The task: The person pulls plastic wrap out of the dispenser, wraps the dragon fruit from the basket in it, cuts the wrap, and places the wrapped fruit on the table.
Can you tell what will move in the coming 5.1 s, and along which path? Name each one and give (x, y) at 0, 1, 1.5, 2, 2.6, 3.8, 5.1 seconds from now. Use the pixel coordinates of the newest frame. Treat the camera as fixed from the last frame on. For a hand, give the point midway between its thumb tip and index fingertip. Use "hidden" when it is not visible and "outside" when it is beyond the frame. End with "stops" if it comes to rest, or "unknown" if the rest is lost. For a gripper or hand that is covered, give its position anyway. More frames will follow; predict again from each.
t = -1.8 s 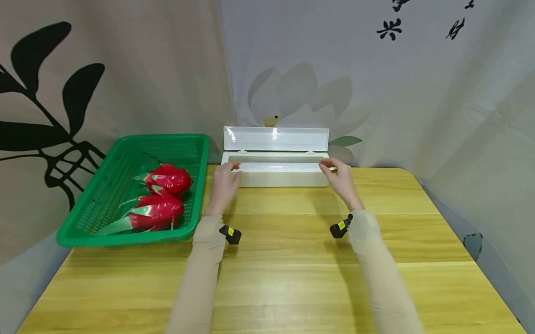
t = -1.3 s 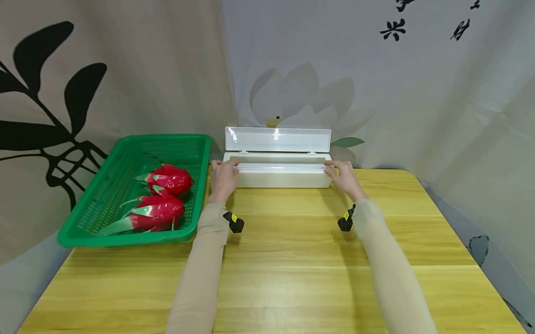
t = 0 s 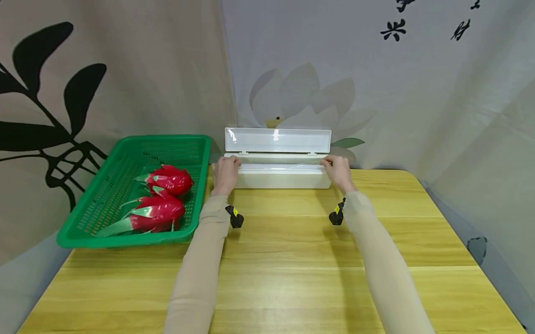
clear plastic wrap sheet: (280, 165) (281, 162) (280, 162) (280, 160) (281, 158) (281, 152) (282, 145)
left hand: (236, 163) (236, 154) (237, 158) (236, 156) (235, 147) (233, 138) (231, 122)
right hand: (315, 161) (317, 156) (314, 162) (316, 156) (318, 148) (323, 137) (328, 125)

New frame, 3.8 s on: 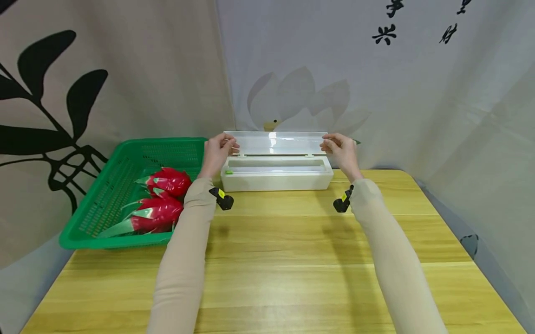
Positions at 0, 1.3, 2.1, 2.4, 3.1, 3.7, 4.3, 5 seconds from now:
clear plastic wrap sheet: (278, 153) (279, 146) (279, 142) (279, 140) (279, 135) (280, 131) (281, 128) (280, 121)
left hand: (231, 140) (229, 124) (227, 116) (226, 112) (224, 103) (222, 93) (221, 84) (216, 73)
right hand: (319, 138) (323, 126) (326, 118) (327, 114) (330, 104) (333, 95) (335, 85) (340, 73)

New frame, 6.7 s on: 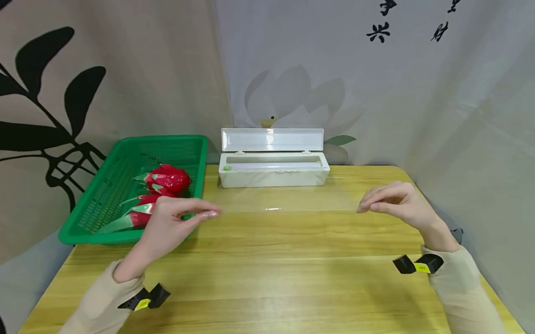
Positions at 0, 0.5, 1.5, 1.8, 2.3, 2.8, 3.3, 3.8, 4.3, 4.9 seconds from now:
clear plastic wrap sheet: (283, 190) (279, 214) (277, 231) stops
left hand: (215, 215) (217, 254) (226, 292) (227, 295) (229, 293) (235, 293) (233, 294) (218, 243) (170, 202) (163, 210)
right hand: (362, 210) (346, 249) (332, 279) (335, 283) (340, 288) (324, 261) (321, 272) stops

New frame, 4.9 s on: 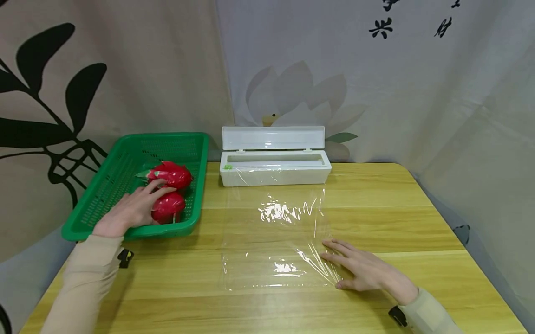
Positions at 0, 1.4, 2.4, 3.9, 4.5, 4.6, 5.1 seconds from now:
red dragon fruit with long green leaves: (156, 207) (171, 188) (250, 203) (287, 229) stops
left hand: (165, 207) (181, 190) (260, 208) (297, 233) (296, 232) (296, 233) (265, 247)

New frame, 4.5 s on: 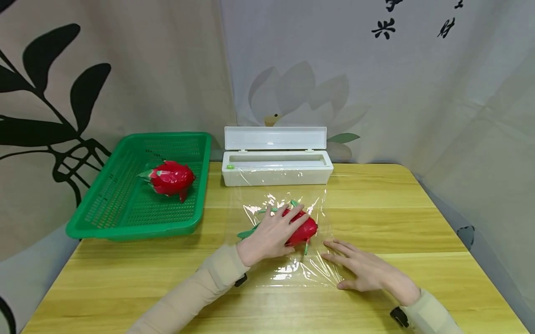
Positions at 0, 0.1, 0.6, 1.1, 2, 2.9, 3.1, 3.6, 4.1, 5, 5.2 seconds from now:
clear plastic wrap sheet: (279, 231) (279, 231) (279, 231) (279, 231) (280, 231) (279, 222) (279, 219) stops
left hand: (297, 232) (298, 233) (267, 247) (230, 271) (221, 284) (221, 244) (225, 235) (235, 217) (247, 215) (254, 234) (255, 236)
right hand: (324, 270) (324, 271) (330, 270) (329, 265) (329, 275) (328, 240) (324, 231) (313, 223) (308, 218) (305, 225) (307, 226)

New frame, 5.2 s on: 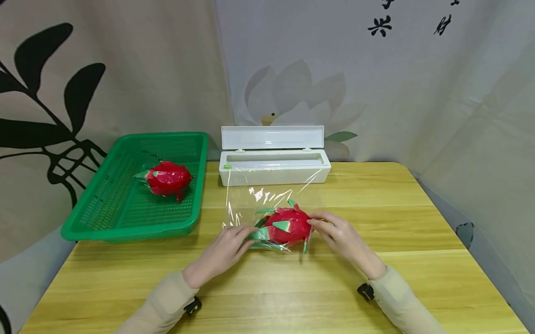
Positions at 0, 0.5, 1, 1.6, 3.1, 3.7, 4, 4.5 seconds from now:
clear plastic wrap sheet: (276, 216) (275, 216) (276, 213) (276, 213) (278, 200) (279, 196) stops
red dragon fruit with long green leaves: (283, 227) (282, 227) (282, 224) (282, 224) (282, 205) (282, 200) stops
left hand: (252, 236) (252, 238) (252, 240) (252, 236) (253, 203) (253, 195) (253, 191) (261, 199)
right hand: (305, 226) (305, 223) (295, 237) (294, 235) (293, 197) (293, 185) (295, 181) (308, 171)

